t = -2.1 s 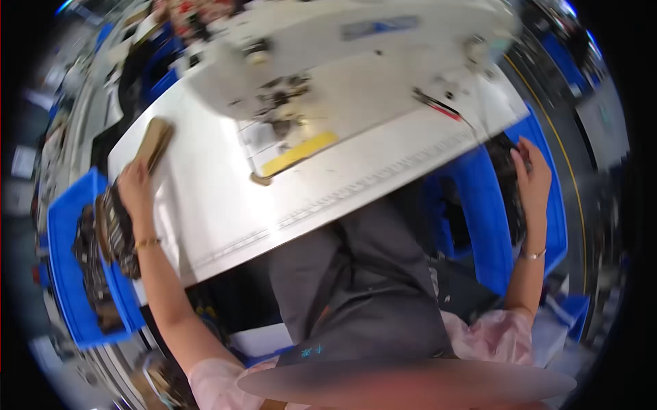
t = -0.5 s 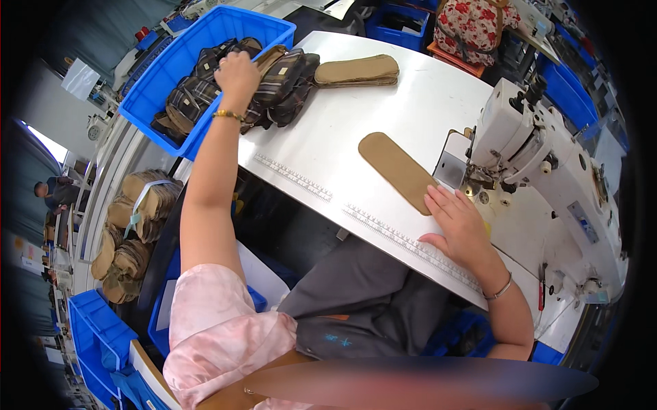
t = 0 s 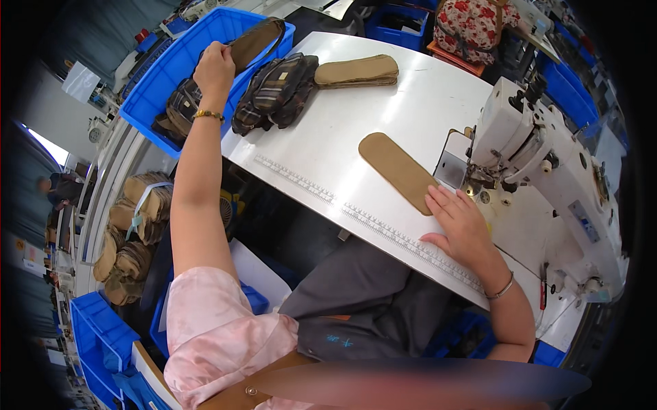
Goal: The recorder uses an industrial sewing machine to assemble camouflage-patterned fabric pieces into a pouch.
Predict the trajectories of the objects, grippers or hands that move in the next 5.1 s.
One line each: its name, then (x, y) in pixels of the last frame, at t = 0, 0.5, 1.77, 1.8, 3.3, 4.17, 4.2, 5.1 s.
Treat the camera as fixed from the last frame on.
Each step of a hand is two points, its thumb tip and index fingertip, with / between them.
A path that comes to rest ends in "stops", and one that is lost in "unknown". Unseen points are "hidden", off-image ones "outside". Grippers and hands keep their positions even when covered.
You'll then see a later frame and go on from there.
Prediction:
tan oval fabric panel: (398, 172) (398, 173) (400, 172) (400, 172) (400, 172) (417, 194) (419, 196) (413, 204)
dark plaid zippered pouch body: (282, 82) (285, 81) (388, 235) (388, 241) (410, 251) (375, 174) (382, 173) (398, 176)
dark plaid pouch with tan base: (255, 44) (238, 55) (238, 55) (238, 55) (238, 55) hidden hidden hidden
left hand: (226, 47)/(223, 51) (290, 92)/(284, 92) (390, 207)/(388, 217) (394, 207)/(393, 222) (423, 261)/(414, 248) (427, 177)/(419, 175) (433, 175)/(423, 173) (444, 180)/(441, 177)
right hand: (423, 240)/(431, 197) (423, 241)/(430, 197) (427, 235)/(419, 230) (424, 240)/(417, 236) (425, 254)/(435, 252) (422, 235)/(431, 211) (422, 233)/(431, 210) (447, 219)/(447, 203)

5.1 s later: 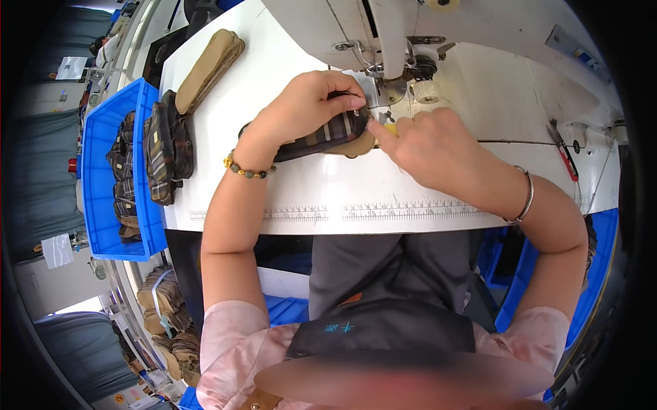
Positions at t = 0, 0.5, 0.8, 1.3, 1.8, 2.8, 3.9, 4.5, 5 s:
tan oval fabric panel: (351, 148) (346, 152) (348, 149) (342, 149) (330, 159) (274, 117) hidden hidden (270, 98)
dark plaid zippered pouch body: (310, 136) (317, 140) (317, 135) (314, 136) (323, 145) (312, 136) (320, 117) (321, 111) (316, 108)
left hand: (361, 103)/(358, 99) (365, 109)/(364, 111) (369, 103)/(368, 108) (369, 101)/(362, 107) (370, 112)/(367, 109) (368, 111)/(367, 106) (362, 75)/(358, 66) (360, 70)/(362, 57) (359, 103)/(366, 88)
right hand: (395, 144)/(383, 125) (388, 152)/(375, 138) (390, 141)/(397, 141) (386, 141)/(387, 137) (388, 159)/(394, 161) (395, 156)/(392, 146) (399, 130)/(396, 117) (401, 125)/(402, 120) (400, 118)/(399, 114)

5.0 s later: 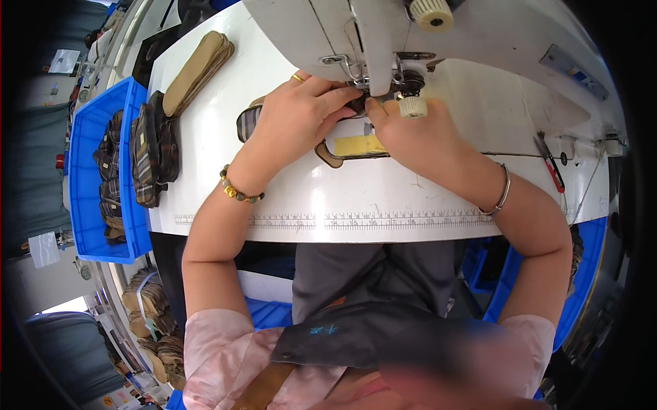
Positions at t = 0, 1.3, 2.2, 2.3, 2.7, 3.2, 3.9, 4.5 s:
tan oval fabric panel: (258, 102) (261, 98) hidden hidden hidden hidden (302, 192) (319, 190)
dark plaid zippered pouch body: (303, 115) (303, 113) (323, 116) (320, 122) (311, 157) (311, 156) (307, 153) (315, 155)
left hand: (347, 111)/(354, 96) (352, 113)/(351, 95) (349, 104)/(344, 88) (345, 105)/(340, 90) (345, 106)/(339, 89) (349, 105)/(335, 89) (352, 98)/(348, 89) (356, 103)/(346, 88)
right hand: (386, 127)/(386, 123) (393, 135)/(392, 127) (392, 133)/(395, 134) (389, 135)/(394, 135) (380, 143)/(371, 120) (381, 145)/(366, 124) (375, 149)/(363, 128) (380, 155)/(358, 137)

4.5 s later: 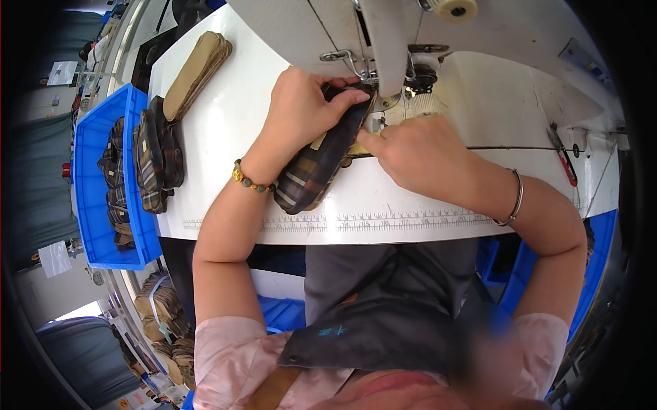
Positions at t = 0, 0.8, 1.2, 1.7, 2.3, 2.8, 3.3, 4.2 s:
tan oval fabric panel: (326, 191) (357, 179) (359, 188) (365, 169) (376, 124) (378, 138) (378, 137) (380, 145)
dark plaid zippered pouch body: (321, 154) (339, 162) (341, 163) (345, 158) (350, 149) (349, 130) stops
left hand: (360, 98)/(349, 83) (357, 94)/(343, 89) (352, 93)/(337, 84) (346, 157)/(374, 132) (342, 183)/(369, 120) (330, 190)/(370, 149) (349, 180)/(361, 163) (354, 186)/(364, 159)
right hand: (389, 151)/(364, 133) (389, 153)/(391, 151) (374, 215)/(384, 185) (382, 194)/(384, 175) (391, 187)/(384, 158) (392, 199)/(390, 173) (394, 203)/(395, 187) (388, 206)/(392, 190)

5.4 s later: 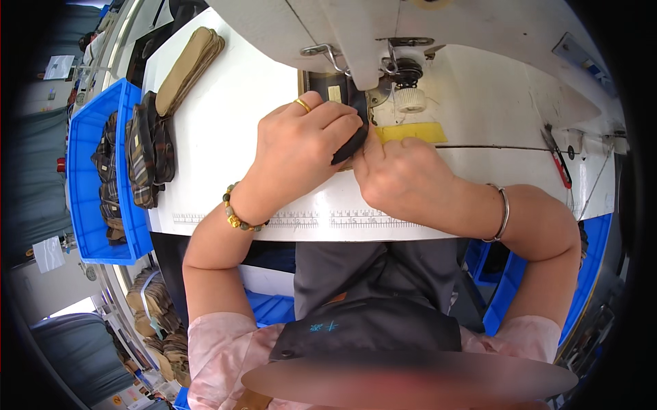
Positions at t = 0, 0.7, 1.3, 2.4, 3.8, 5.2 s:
tan oval fabric panel: (365, 115) (345, 146) (369, 113) (300, 73) hidden (295, 34)
dark plaid zippered pouch body: (337, 100) (325, 99) (337, 98) (339, 83) (344, 88) (331, 81)
left hand: (348, 134)/(352, 124) (339, 123)/(335, 115) (352, 156)/(361, 138) (350, 120)/(362, 103) (347, 102)/(353, 91) (356, 89)/(356, 82)
right hand: (379, 172)/(374, 147) (381, 178)/(370, 148) (385, 200)/(370, 170) (378, 165)/(367, 138) (374, 152)/(368, 131) (370, 103)/(371, 102)

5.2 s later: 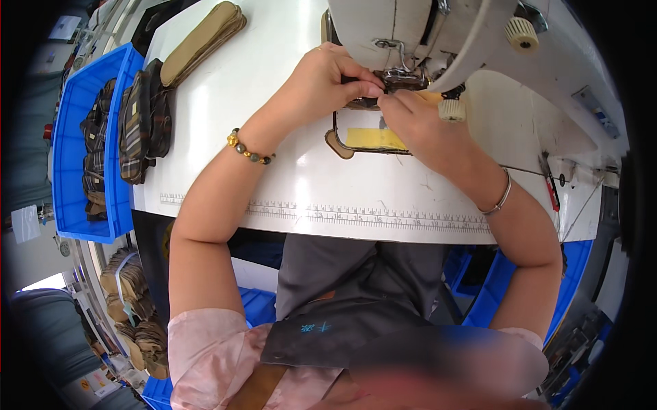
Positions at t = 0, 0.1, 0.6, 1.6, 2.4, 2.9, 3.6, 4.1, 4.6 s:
tan oval fabric panel: (325, 26) (324, 26) (325, 25) (325, 26) hidden hidden hidden (353, 115) (352, 116)
dark plaid zippered pouch body: (351, 78) (350, 78) (351, 79) (352, 79) (356, 87) (350, 81) (337, 75) (320, 94) (318, 99)
left hand: (373, 91)/(374, 84) (374, 93)/(376, 86) (371, 101)/(376, 87) (370, 103)/(375, 88) (364, 94)/(370, 85) (364, 88)/(365, 77) (368, 87)/(365, 79) (357, 86)/(355, 76) (361, 88)/(349, 83)
right hand: (387, 106)/(388, 105) (390, 107)/(390, 105) (391, 108)/(387, 102) (399, 121)/(394, 102) (405, 128)/(408, 128) (401, 130)/(402, 128) (395, 134)/(399, 133) (399, 145)/(399, 136) (392, 146)/(383, 120)

